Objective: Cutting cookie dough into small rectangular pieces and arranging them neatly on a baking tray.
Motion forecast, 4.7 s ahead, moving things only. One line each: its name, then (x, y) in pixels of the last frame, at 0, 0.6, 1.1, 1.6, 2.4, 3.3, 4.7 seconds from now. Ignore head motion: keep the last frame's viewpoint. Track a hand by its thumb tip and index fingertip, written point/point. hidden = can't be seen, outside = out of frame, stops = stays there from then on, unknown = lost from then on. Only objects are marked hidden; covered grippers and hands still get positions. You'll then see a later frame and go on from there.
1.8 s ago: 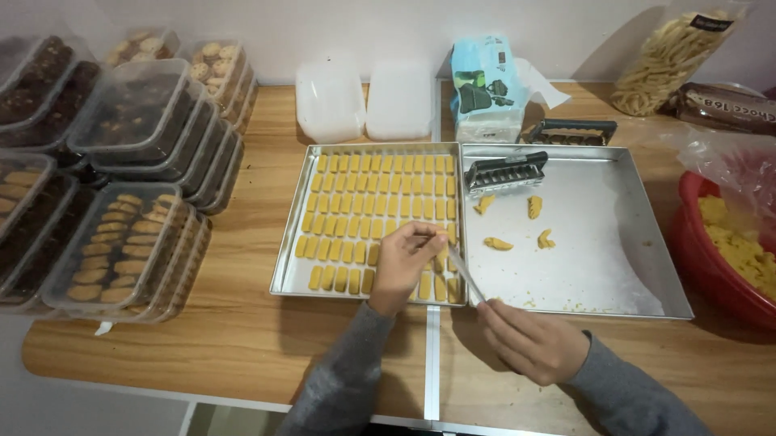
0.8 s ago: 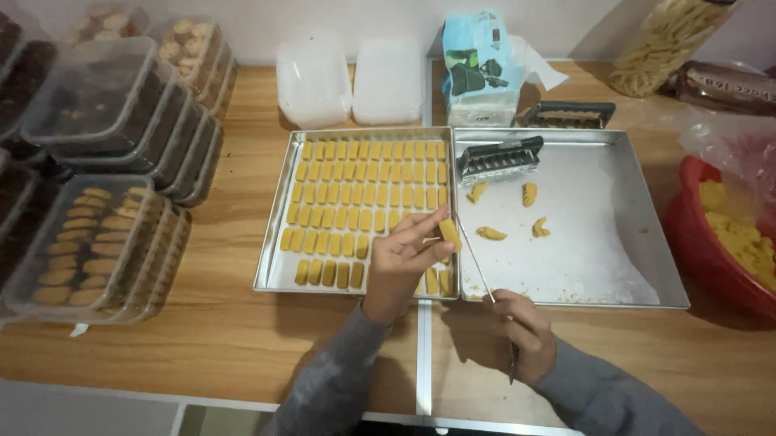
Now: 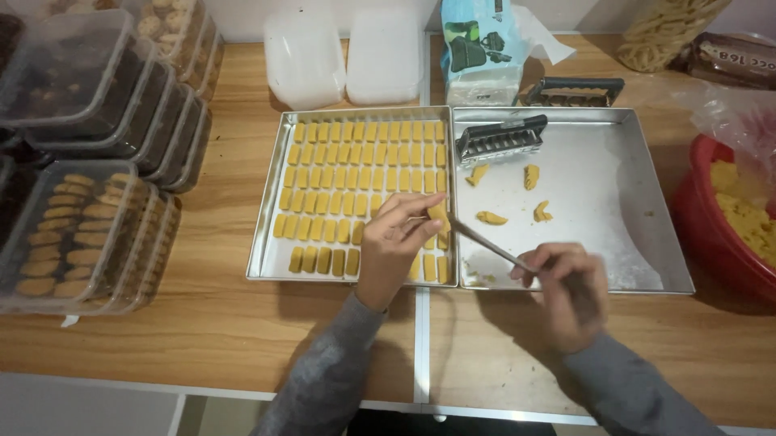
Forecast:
metal spoon: (529, 269) (545, 255) (542, 254) (549, 250) (554, 246) (611, 220) (605, 215)
rectangular dough piece: (438, 214) (462, 237) (457, 235) (291, 221) (283, 221) hidden (282, 225)
left hand: (445, 222)/(437, 191) (461, 231)/(466, 217) (459, 234)/(459, 212) (296, 218)/(294, 213) (273, 234)/(279, 233) (270, 196)/(272, 184) (191, 72)/(200, 76)
right hand: (540, 265)/(549, 278) (566, 253)/(577, 242) (562, 250)/(573, 241) (569, 247)/(580, 247) (578, 242)/(587, 241) (617, 258)/(600, 242) (442, 297)/(457, 283)

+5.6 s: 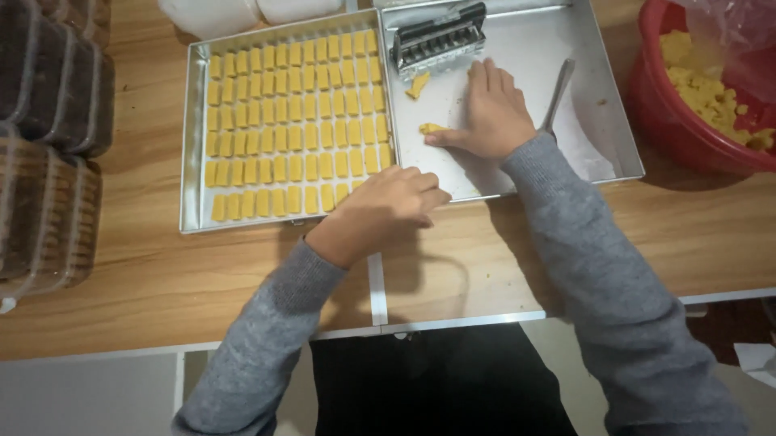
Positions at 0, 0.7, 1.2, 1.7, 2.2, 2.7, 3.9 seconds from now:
left hand: (432, 216)/(431, 208) (420, 201)/(426, 204) (432, 196)/(421, 210) (435, 199)/(426, 215) stops
right hand: (424, 142)/(474, 61) (415, 119)/(410, 84) (445, 112)/(428, 101) (473, 132)/(457, 120) (480, 118)/(463, 96) (476, 144)/(452, 106) (435, 97)/(425, 97)

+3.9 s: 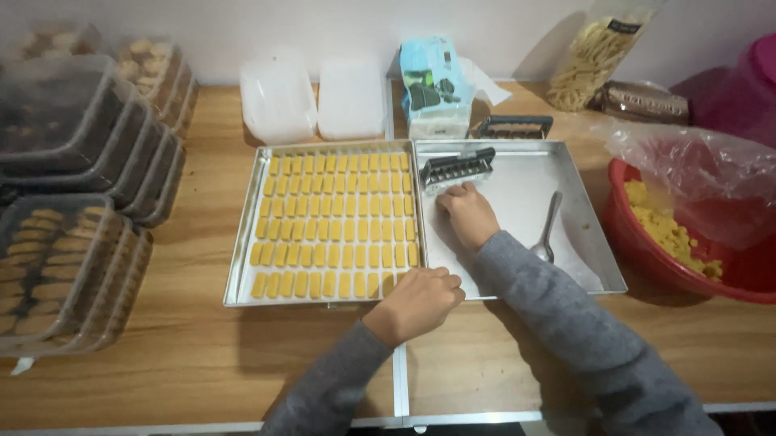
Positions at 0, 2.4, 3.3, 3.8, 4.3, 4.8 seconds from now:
right hand: (451, 207)/(442, 205) (603, 94)/(617, 82) (356, 396)/(345, 379) (456, 220)/(473, 209) (473, 219)/(469, 202) (464, 228)/(447, 212)

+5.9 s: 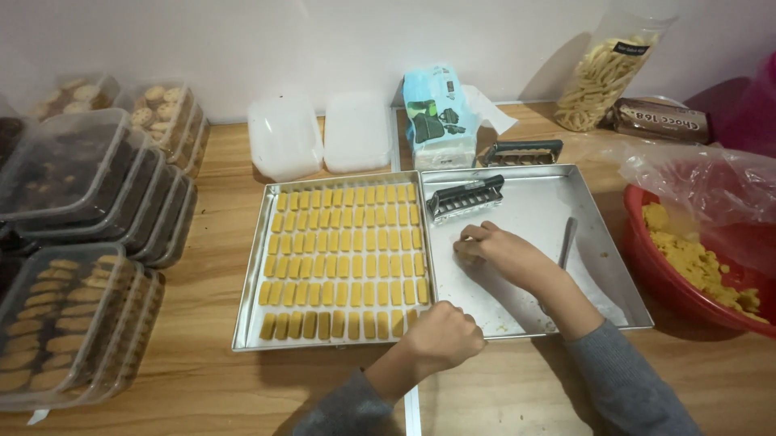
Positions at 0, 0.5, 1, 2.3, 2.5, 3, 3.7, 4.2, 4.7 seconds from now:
metal spoon: (564, 258) (564, 258) (564, 258) (540, 248) (526, 247) (520, 256) (519, 249) (521, 240) (506, 250)
right hand: (482, 254)/(466, 260) (483, 257)/(470, 261) (499, 256)/(457, 227) (518, 242)/(515, 236) (502, 245)/(480, 226) (493, 256)/(473, 247) (495, 253)/(480, 248) (491, 244)/(479, 236) (478, 256)/(471, 256)

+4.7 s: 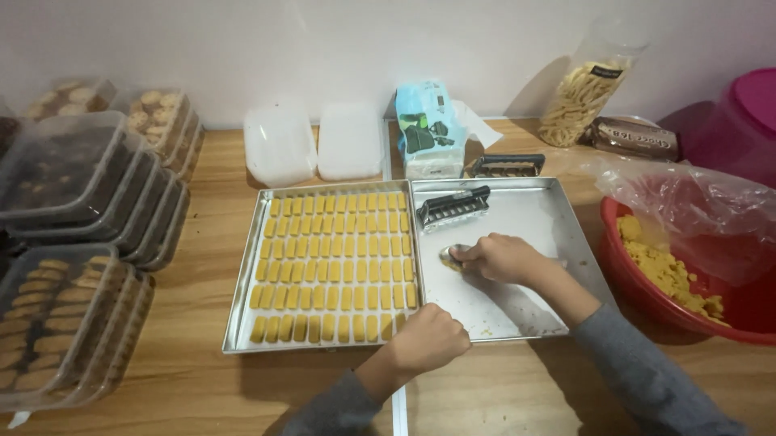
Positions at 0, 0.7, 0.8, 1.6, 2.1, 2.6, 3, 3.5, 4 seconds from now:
right hand: (464, 263)/(458, 263) (467, 266)/(456, 263) (471, 261)/(460, 260) (468, 261)/(458, 255) (467, 263)/(456, 256) (475, 259)/(464, 247) (474, 265)/(460, 259) (470, 264)/(461, 260) (463, 258)/(449, 251)

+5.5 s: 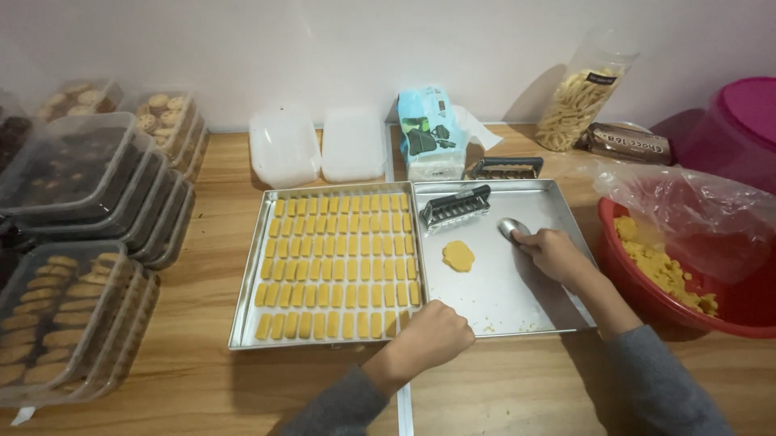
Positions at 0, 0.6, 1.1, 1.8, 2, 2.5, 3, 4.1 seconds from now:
metal spoon: (540, 252) hidden hidden (525, 239) stops
black-handled metal dough cutter: (455, 206) (455, 206) (458, 208) (472, 251) stops
right hand: (524, 244)/(513, 235) (496, 223)/(492, 200) (478, 208)/(453, 195) (500, 250)/(471, 236) (496, 248)/(470, 236) (491, 248)/(466, 235) (477, 249)/(466, 241) (487, 250)/(476, 249)

